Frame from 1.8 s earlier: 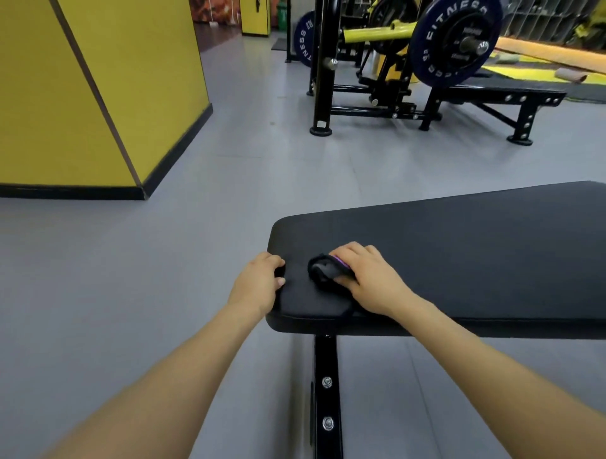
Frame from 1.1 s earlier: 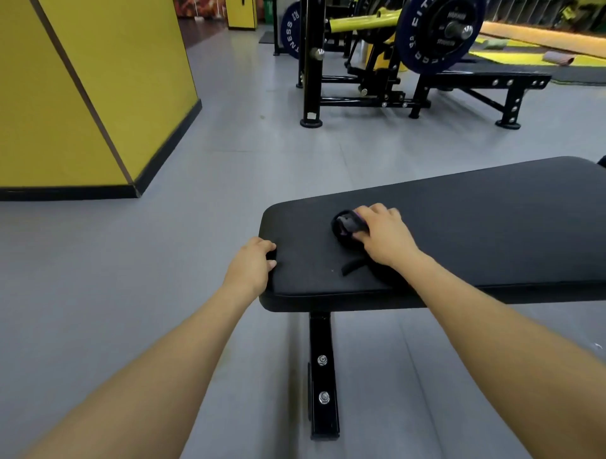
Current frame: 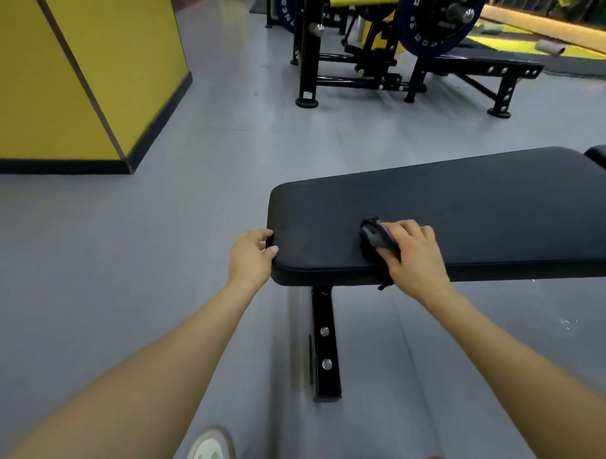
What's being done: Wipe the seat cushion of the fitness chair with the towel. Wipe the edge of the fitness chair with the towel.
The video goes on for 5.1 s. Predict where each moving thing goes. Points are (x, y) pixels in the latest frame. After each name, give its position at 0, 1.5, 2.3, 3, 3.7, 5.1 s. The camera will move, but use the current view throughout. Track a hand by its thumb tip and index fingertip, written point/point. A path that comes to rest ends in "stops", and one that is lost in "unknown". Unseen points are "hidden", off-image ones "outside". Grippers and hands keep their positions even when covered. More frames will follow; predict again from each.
gray and purple towel: (378, 238) (271, 260) (442, 268) outside outside outside
left hand: (270, 244)/(269, 230) (242, 260)/(249, 250) (393, 246)/(395, 232) (537, 210)/(537, 204) outside outside
right hand: (380, 243)/(381, 224) (275, 260)/(264, 253) (458, 272)/(435, 260) outside outside outside

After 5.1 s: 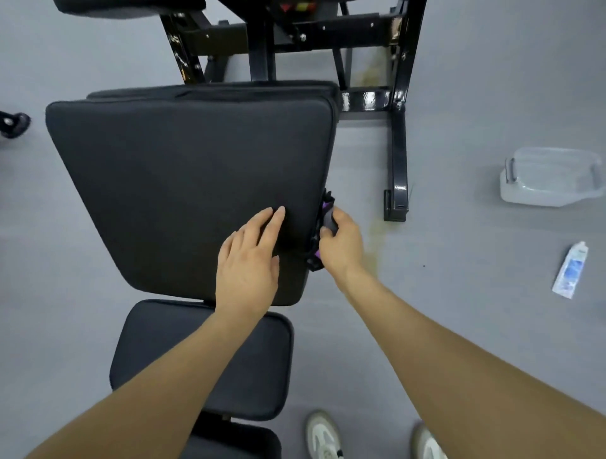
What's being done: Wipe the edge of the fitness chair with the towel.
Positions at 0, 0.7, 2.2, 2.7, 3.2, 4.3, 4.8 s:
gray and purple towel: (325, 227) (320, 311) (126, 93) (144, 98) (201, 89) (345, 160) (320, 253)
left hand: (272, 258)/(277, 208) (249, 277)/(250, 239) (87, 131)/(63, 110) (102, 133)/(81, 109) (176, 107)/(181, 98) (265, 202)/(264, 157) (271, 299)/(274, 262)
right hand: (328, 227)/(320, 210) (302, 289)/(305, 296) (122, 95)/(105, 89) (141, 100)/(127, 86) (201, 88)/(193, 78) (343, 148)/(336, 141) (322, 254)/(316, 238)

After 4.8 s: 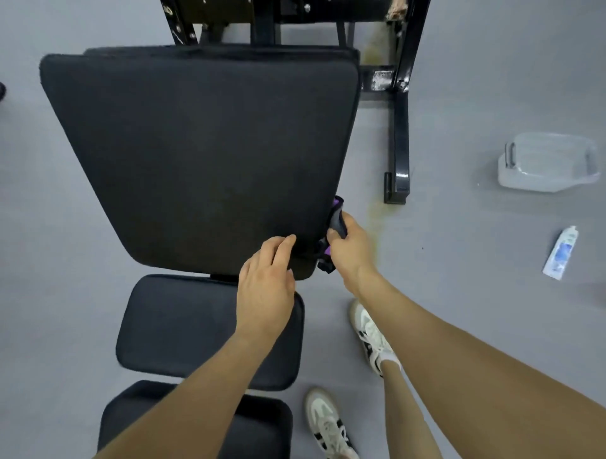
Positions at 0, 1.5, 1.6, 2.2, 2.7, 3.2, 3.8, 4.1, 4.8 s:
gray and purple towel: (333, 230) (303, 375) (301, 370) (303, 334) (307, 309) (305, 331) (312, 402) outside (286, 448)
left hand: (285, 275)/(288, 237) (274, 387)/(271, 358) (276, 388)/(272, 357) (277, 390)/(272, 360) (281, 385)/(274, 357) (279, 383)/(273, 355) outside/(261, 436) outside outside
right hand: (336, 230)/(329, 215) (307, 377)/(311, 343) (306, 372)/(311, 340) (305, 338)/(299, 319) (308, 309)/(299, 302) (305, 330)/(300, 325) (312, 401)/(301, 402) outside (293, 447)/(293, 429)

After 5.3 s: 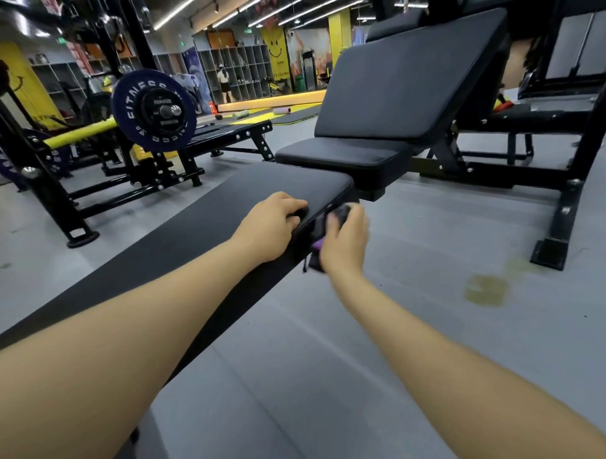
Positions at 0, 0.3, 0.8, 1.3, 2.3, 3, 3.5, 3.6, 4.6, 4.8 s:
gray and purple towel: (325, 228) (297, 244) (268, 262) (257, 273) (219, 316) (235, 308) (94, 442) (151, 380) outside outside
left hand: (296, 213)/(305, 198) (249, 255)/(258, 237) (204, 301)/(218, 275) (184, 315)/(201, 287) (164, 335)/(177, 305) (155, 348)/(168, 314) outside outside outside outside
right hand: (338, 209)/(342, 205) (303, 234)/(309, 231) (273, 254)/(278, 250) (261, 265)/(265, 260) (218, 320)/(227, 305) (232, 304)/(245, 286) (102, 430)/(102, 409) (156, 379)/(158, 366) outside outside

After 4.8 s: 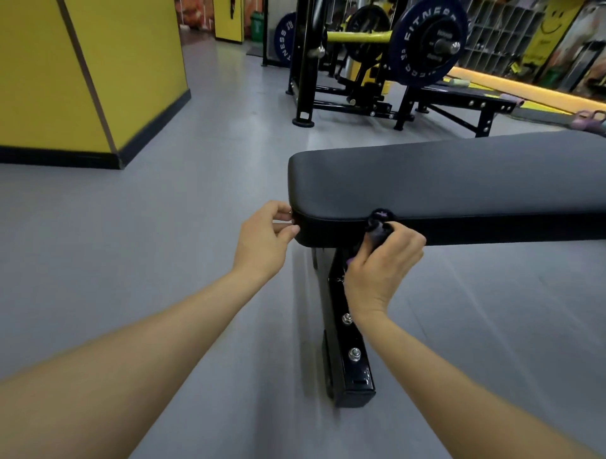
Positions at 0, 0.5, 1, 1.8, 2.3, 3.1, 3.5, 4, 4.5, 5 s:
gray and purple towel: (376, 233) (267, 235) (329, 236) (280, 287) (209, 242) outside outside outside outside outside
left hand: (292, 223)/(292, 211) (252, 220)/(268, 210) (286, 216)/(290, 211) (255, 239)/(253, 235) (149, 235)/(151, 236) outside outside outside outside outside
right hand: (372, 233)/(383, 226) (283, 229)/(277, 229) (338, 241)/(326, 244) (308, 306)/(293, 288) (217, 232)/(213, 223) outside outside outside outside outside

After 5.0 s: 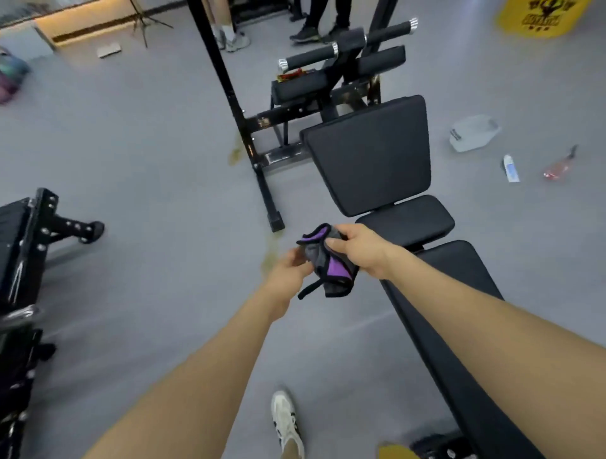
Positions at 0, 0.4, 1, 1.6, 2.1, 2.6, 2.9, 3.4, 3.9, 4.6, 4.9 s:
gray and purple towel: (329, 259) (315, 221) (311, 197) (306, 186) (318, 199) (314, 180) (314, 163) (305, 138) (305, 138) (325, 178) (320, 166)
left hand: (317, 261)/(316, 248) (312, 212)/(313, 216) (304, 185)/(303, 183) (318, 180)/(312, 178) (318, 195)/(319, 187) (315, 178)/(313, 170) (323, 165)/(308, 155) (307, 138)/(301, 137) (306, 140)/(302, 137) (327, 178)/(323, 175) (319, 167)/(315, 166)
right hand: (327, 241)/(321, 242) (326, 204)/(315, 206) (325, 198)/(320, 194) (328, 164)/(302, 180) (333, 189)/(330, 194) (340, 194)/(340, 183) (338, 198)/(339, 183) (340, 199)/(339, 182) (340, 198)/(340, 182) (342, 199)/(341, 183) (344, 205)/(343, 190)

